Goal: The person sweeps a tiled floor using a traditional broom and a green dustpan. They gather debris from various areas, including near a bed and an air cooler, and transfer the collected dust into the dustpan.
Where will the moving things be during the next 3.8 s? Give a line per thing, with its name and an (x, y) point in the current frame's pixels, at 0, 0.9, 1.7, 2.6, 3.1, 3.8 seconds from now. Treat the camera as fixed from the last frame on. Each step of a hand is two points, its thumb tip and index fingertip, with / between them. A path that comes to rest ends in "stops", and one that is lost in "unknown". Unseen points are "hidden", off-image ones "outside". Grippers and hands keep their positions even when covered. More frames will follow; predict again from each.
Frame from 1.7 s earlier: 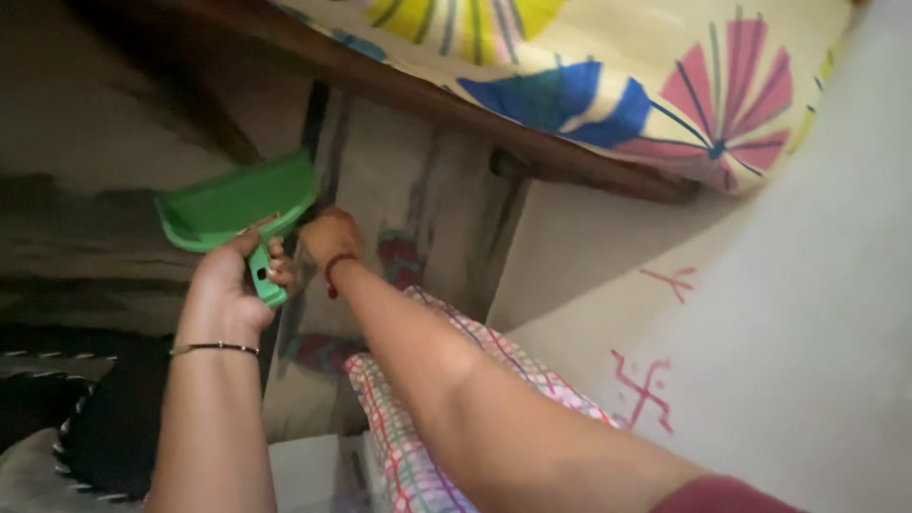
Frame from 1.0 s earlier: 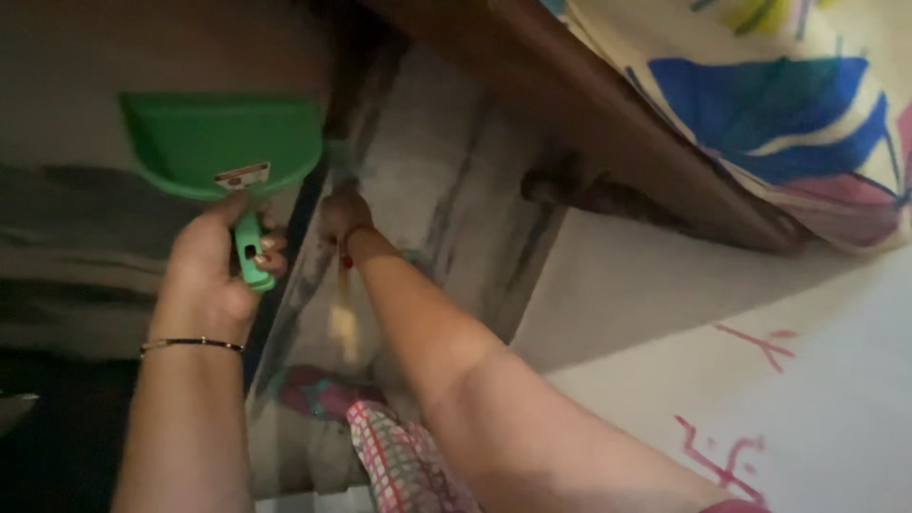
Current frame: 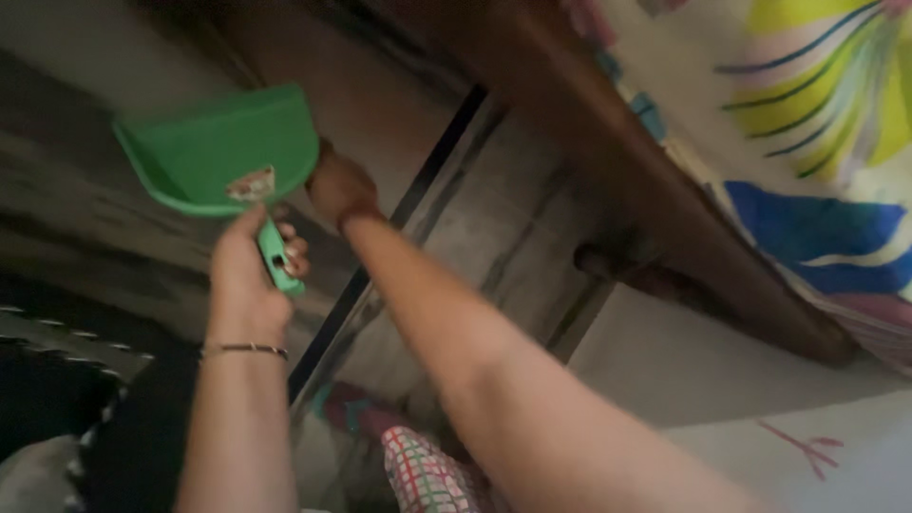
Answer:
green plastic dustpan: (225, 154) (154, 244) (33, 290) (114, 228) (141, 289) (178, 324)
traditional grass broom: (248, 77) (345, 262) (243, 264) (355, 185) (392, 236) (370, 346)
left hand: (260, 207)/(272, 214) (182, 299)/(215, 308) (82, 340)/(123, 355) (212, 282)/(240, 291) (206, 333)/(238, 338) (239, 362)/(265, 366)
right hand: (320, 172)/(325, 153) (311, 327)/(301, 335) (258, 338)/(252, 338) (429, 180)/(423, 176) (410, 233)/(415, 231) (400, 349)/(396, 338)

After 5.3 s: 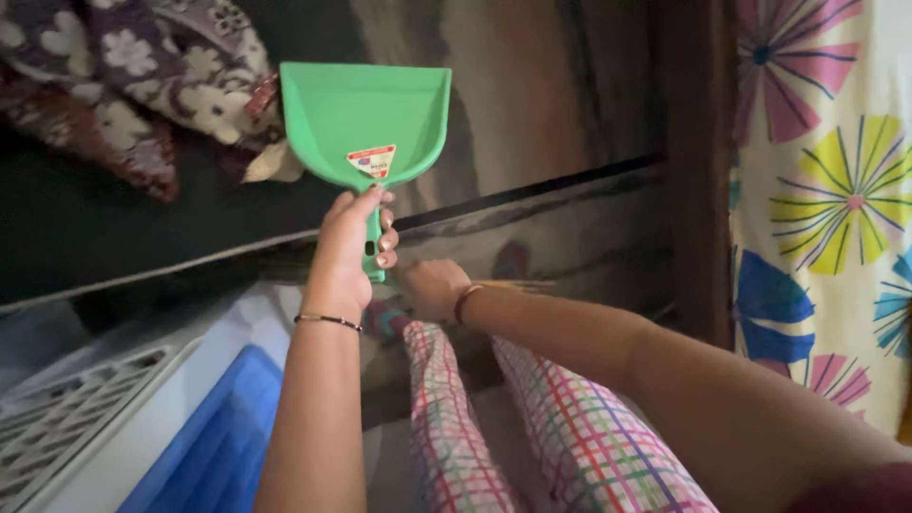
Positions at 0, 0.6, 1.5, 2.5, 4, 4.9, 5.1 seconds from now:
green plastic dustpan: (366, 130) (206, 132) (170, 140) (462, 89) (508, 66) outside outside
traditional grass broom: (398, 279) (296, 291) (316, 287) (528, 197) (544, 158) (489, 88) (475, 96)
left hand: (378, 189)/(384, 199) (237, 199)/(250, 213) (241, 209)/(245, 220) (485, 164)/(484, 177) (528, 135)/(517, 148) (530, 17)/(506, 22) outside
right hand: (408, 301)/(411, 288) (306, 301)/(305, 298) (337, 315)/(343, 312) (556, 213)/(555, 211) (570, 161)/(570, 161) (514, 104)/(513, 113) (511, 93)/(512, 101)

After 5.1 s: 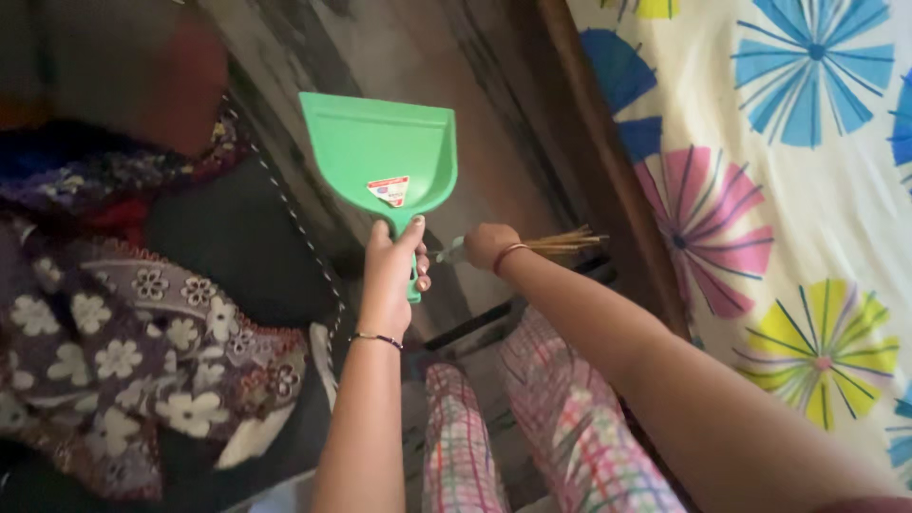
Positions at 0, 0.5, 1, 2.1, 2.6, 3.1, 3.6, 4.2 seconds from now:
green plastic dustpan: (382, 158) (373, 118) (370, 140) (370, 99) (367, 104) (361, 99) (347, 83) (334, 86)
traditional grass broom: (439, 255) (430, 218) (413, 204) (381, 145) (394, 211) (366, 212) (338, 188) hidden
left hand: (422, 223)/(413, 229) (404, 173)/(403, 182) (392, 180)/(393, 185) (382, 121)/(386, 132) (378, 140)/(378, 145) (374, 137)/(372, 139) (361, 124)/(361, 127) (349, 124)/(350, 129)
right hand: (472, 248)/(475, 249) (453, 221)/(455, 216) (447, 209)/(450, 200) (406, 129)/(391, 121) (423, 188)/(422, 180) (392, 206)/(396, 195) (331, 184)/(333, 176) (312, 165)/(308, 149)

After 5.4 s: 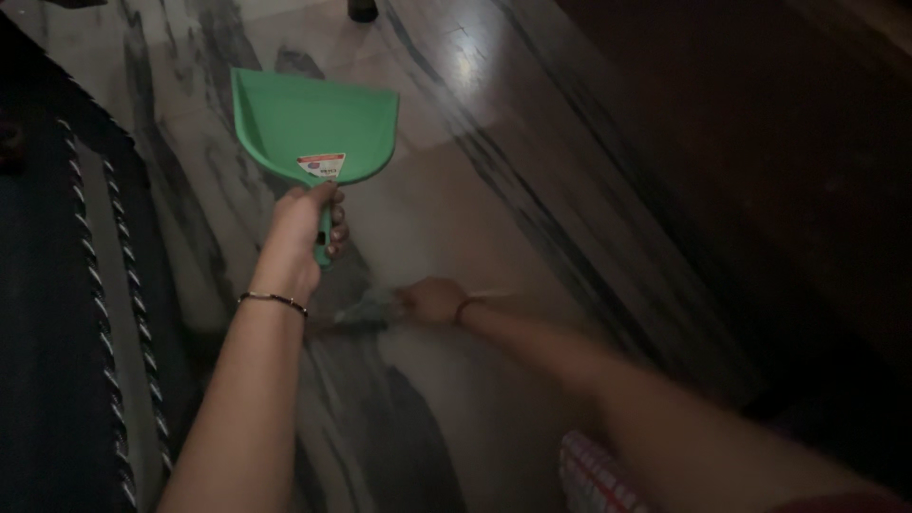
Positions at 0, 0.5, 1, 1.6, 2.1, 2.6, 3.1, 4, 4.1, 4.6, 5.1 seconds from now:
green plastic dustpan: (315, 131) (311, 125) (296, 128) (306, 110) (273, 116) (316, 107) (332, 114) (327, 136) (330, 143) (319, 141) (328, 137)
traditional grass broom: (339, 319) (337, 294) (393, 239) (336, 247) (347, 226) (350, 231) (360, 244) (448, 266) (464, 282) (451, 214) (427, 227)
left hand: (331, 185)/(334, 195) (327, 174)/(331, 190) (312, 174)/(318, 192) (326, 159)/(331, 175) (300, 166)/(304, 181) (332, 162)/(336, 176) (348, 164)/(349, 176) (324, 177)/(331, 198) (323, 183)/(331, 204) (310, 186)/(322, 201) (318, 181)/(328, 197)
right hand: (401, 312)/(401, 295) (391, 298)/(373, 285) (431, 256)/(433, 243) (355, 255)/(359, 263) (372, 253)/(375, 253) (367, 242)/(372, 238) (384, 252)/(387, 247) (483, 269)/(488, 249) (500, 273)/(502, 255) (469, 237)/(478, 232) (454, 240)/(459, 239)

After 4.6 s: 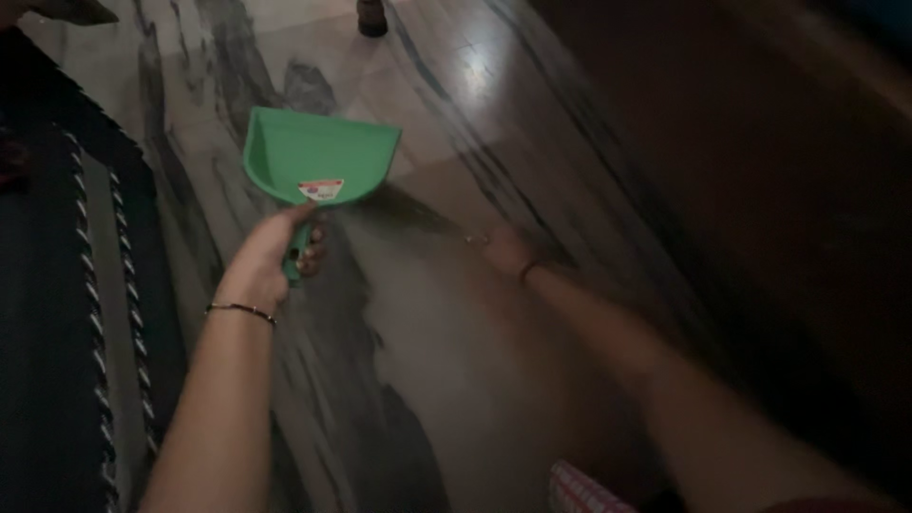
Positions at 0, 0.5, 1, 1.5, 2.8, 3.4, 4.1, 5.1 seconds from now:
green plastic dustpan: (322, 160) (331, 155) (251, 137) (218, 162) (168, 136) (152, 124) (130, 64) (305, 151)
traditional grass broom: (453, 231) (429, 244) (396, 233) (374, 206) (395, 297) (309, 160) (318, 107) (396, 210)
left hand: (311, 203)/(323, 219) (319, 199)/(329, 214) (258, 181)/(273, 196) (234, 203)/(249, 214) (187, 186)/(204, 201) (177, 175)/(194, 186) (145, 105)/(172, 119) (290, 187)/(302, 204)
right hand: (470, 255)/(480, 249) (455, 258)/(460, 257) (379, 262)/(388, 262) (378, 230)/(384, 233) (351, 335)/(362, 331) (325, 189)/(322, 174) (343, 143)/(348, 120) (386, 244)/(397, 245)

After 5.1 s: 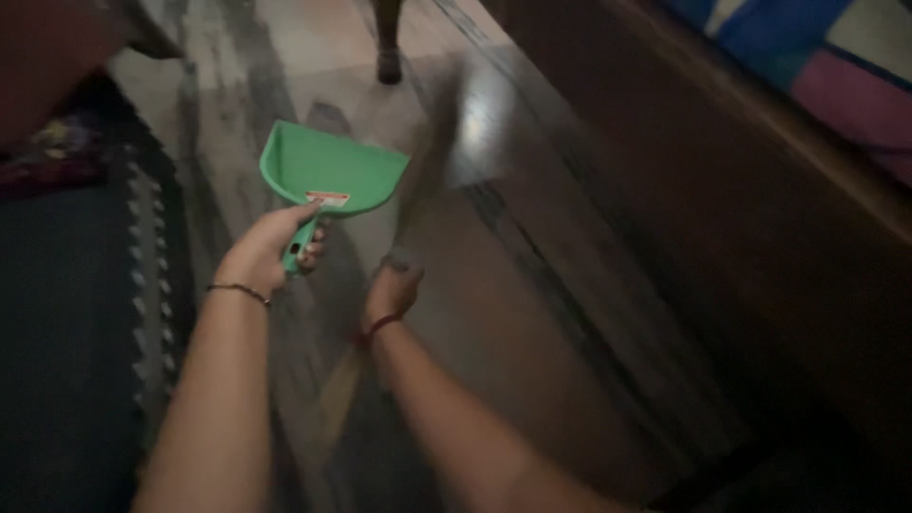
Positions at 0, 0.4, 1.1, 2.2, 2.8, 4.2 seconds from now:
green plastic dustpan: (332, 172) (329, 168) (356, 164) (317, 173) (314, 168) outside
traditional grass broom: (403, 232) (409, 235) (447, 187) (425, 218) (397, 205) (284, 330)
left hand: (316, 202)/(325, 218) (314, 203)/(322, 222) (347, 199)/(356, 212) (314, 205)/(324, 219) (320, 204)/(331, 213) (63, 56)/(74, 94)
right hand: (393, 262)/(402, 265) (389, 263)/(392, 260) (453, 210)/(460, 206) (433, 252)/(438, 237) (400, 229)/(404, 221) (214, 352)/(213, 357)

